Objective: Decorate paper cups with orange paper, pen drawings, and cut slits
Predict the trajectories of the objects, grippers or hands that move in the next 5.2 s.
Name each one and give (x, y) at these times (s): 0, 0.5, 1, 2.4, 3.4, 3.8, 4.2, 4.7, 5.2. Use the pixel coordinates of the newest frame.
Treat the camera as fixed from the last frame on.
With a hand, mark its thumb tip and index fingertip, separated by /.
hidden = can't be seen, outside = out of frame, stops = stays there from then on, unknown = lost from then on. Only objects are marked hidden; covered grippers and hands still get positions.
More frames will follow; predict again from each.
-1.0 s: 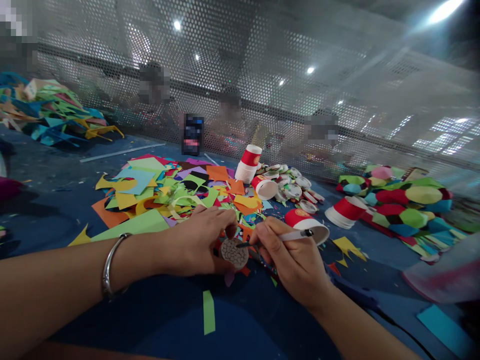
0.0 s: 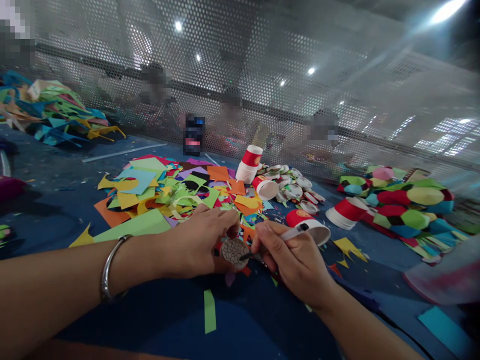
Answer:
clear pen with black tip: (277, 240) (276, 236) (267, 237) (271, 240) (268, 247) (267, 245) (274, 240) (272, 243) (272, 247)
right hand: (258, 227)/(255, 254) (259, 223)/(255, 252) (251, 228)/(243, 247) (253, 228)/(255, 251) (250, 238)/(241, 257) (250, 235)/(243, 255) (254, 229)/(249, 248) (254, 231)/(251, 249) (254, 237)/(248, 259)

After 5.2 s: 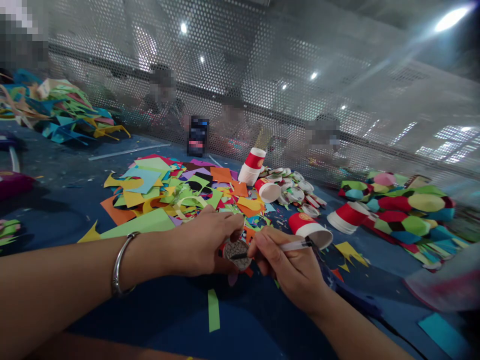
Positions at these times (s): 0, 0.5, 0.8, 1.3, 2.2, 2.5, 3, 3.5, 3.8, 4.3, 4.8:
clear pen with black tip: (276, 249) (279, 242) (277, 245) (279, 251) (281, 243) (286, 250) (280, 244) (280, 244) (274, 250) (272, 239) (269, 238)
right hand: (258, 238)/(252, 260) (260, 230)/(255, 250) (260, 232)/(257, 249) (258, 238)/(252, 264) (263, 229)/(261, 252) (263, 236)/(259, 262) (260, 231)/(258, 259) (260, 231)/(262, 255) (255, 237)/(265, 260) (253, 231)/(250, 247) (255, 223)/(252, 251)

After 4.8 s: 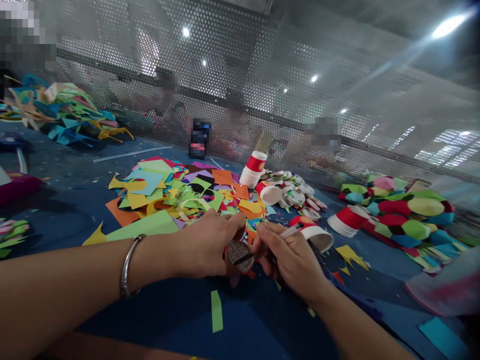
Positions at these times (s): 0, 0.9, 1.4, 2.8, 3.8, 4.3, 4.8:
clear pen with black tip: (271, 241) (275, 243) (276, 248) (308, 233) (285, 227) (284, 228) (322, 191)
round paper cup base: (240, 257) (239, 257) (241, 254) (240, 244) (247, 213) (249, 220) (301, 187)
left hand: (242, 276)/(241, 239) (242, 278)/(243, 242) (246, 276)/(241, 242) (238, 258)/(241, 232) (246, 227)/(240, 190) (242, 228)/(235, 192) (235, 231)/(242, 216)
right hand: (258, 225)/(255, 253) (256, 232)/(261, 252) (258, 237)/(251, 260) (287, 223)/(271, 227) (264, 218)/(263, 221) (267, 222)/(264, 223) (303, 185)/(301, 185)

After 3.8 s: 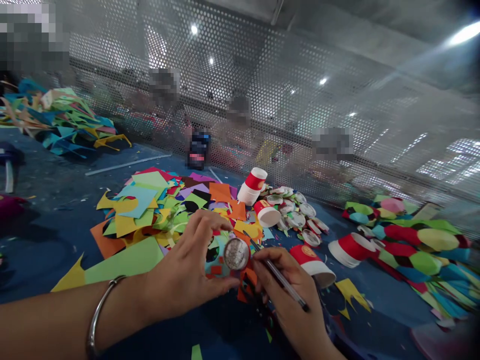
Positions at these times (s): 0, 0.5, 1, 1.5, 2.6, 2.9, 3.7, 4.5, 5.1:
clear pen with black tip: (277, 274) (278, 276) (322, 230) (334, 212) (284, 292) (277, 317) (261, 323) (261, 328) (253, 333)
round paper cup base: (237, 254) (239, 261) (299, 221) hidden hidden hidden hidden hidden hidden
red and white paper cup: (255, 181) (255, 181) (255, 181) (255, 181) (255, 181) (255, 181) (257, 183) (263, 172) (256, 156)
red and white paper cup: hidden hidden hidden hidden hidden hidden hidden (259, 188) (273, 171)
left hand: (235, 273)/(230, 231) (231, 270)/(228, 223) (223, 270)/(233, 252) (223, 265)/(231, 249) (217, 264)/(227, 266) (228, 260)/(218, 265) (260, 179)/(263, 176) (265, 167)/(266, 166) (246, 148)/(245, 150)
right hand: (256, 262)/(255, 260) (258, 266)/(255, 264) (302, 220)/(300, 218) (321, 209)/(322, 209) (275, 279)/(257, 271) (264, 294)/(250, 293) (254, 307)/(243, 305) (254, 308)/(246, 310) (247, 307)/(236, 306)

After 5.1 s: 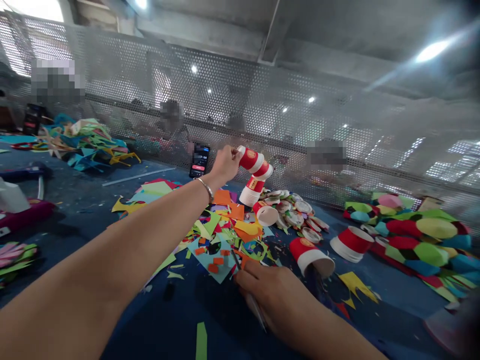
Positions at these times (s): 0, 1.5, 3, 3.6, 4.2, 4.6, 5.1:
red and white paper cup: (250, 160) (228, 198) (245, 217) (246, 215) stops
red and white paper cup: (263, 169) (291, 227) stops
black thread snips: hidden (268, 287) (246, 237) (261, 243) (259, 250) stops
left hand: (240, 153)/(239, 154) (214, 199)/(216, 194) (232, 219)/(237, 219) (236, 215)/(232, 206) (245, 226)/(239, 202) (244, 229)/(232, 206) (244, 229)/(232, 208)
right hand: (248, 289)/(238, 290) (266, 293)/(267, 295) (254, 242)/(250, 244) (266, 238)/(260, 246) (259, 240)/(259, 256) stops

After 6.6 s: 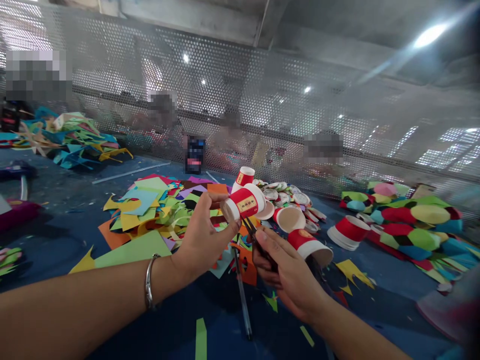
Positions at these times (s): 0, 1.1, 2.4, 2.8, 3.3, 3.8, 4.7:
red and white paper cup: (244, 204) (247, 208) (244, 208) (243, 208) (242, 210) (244, 212) (244, 214)
left hand: (238, 220)/(227, 201) (243, 224)/(231, 205) (241, 223)/(230, 204) (238, 223)/(229, 203) (236, 223)/(230, 204) (236, 224)/(229, 203) (235, 229)/(235, 212)
right hand: (255, 230)/(260, 247) (264, 225)/(262, 245) (259, 228)/(257, 247) (259, 227)/(259, 247) (257, 228)/(257, 249) (261, 228)/(258, 250) (257, 230)/(257, 251)

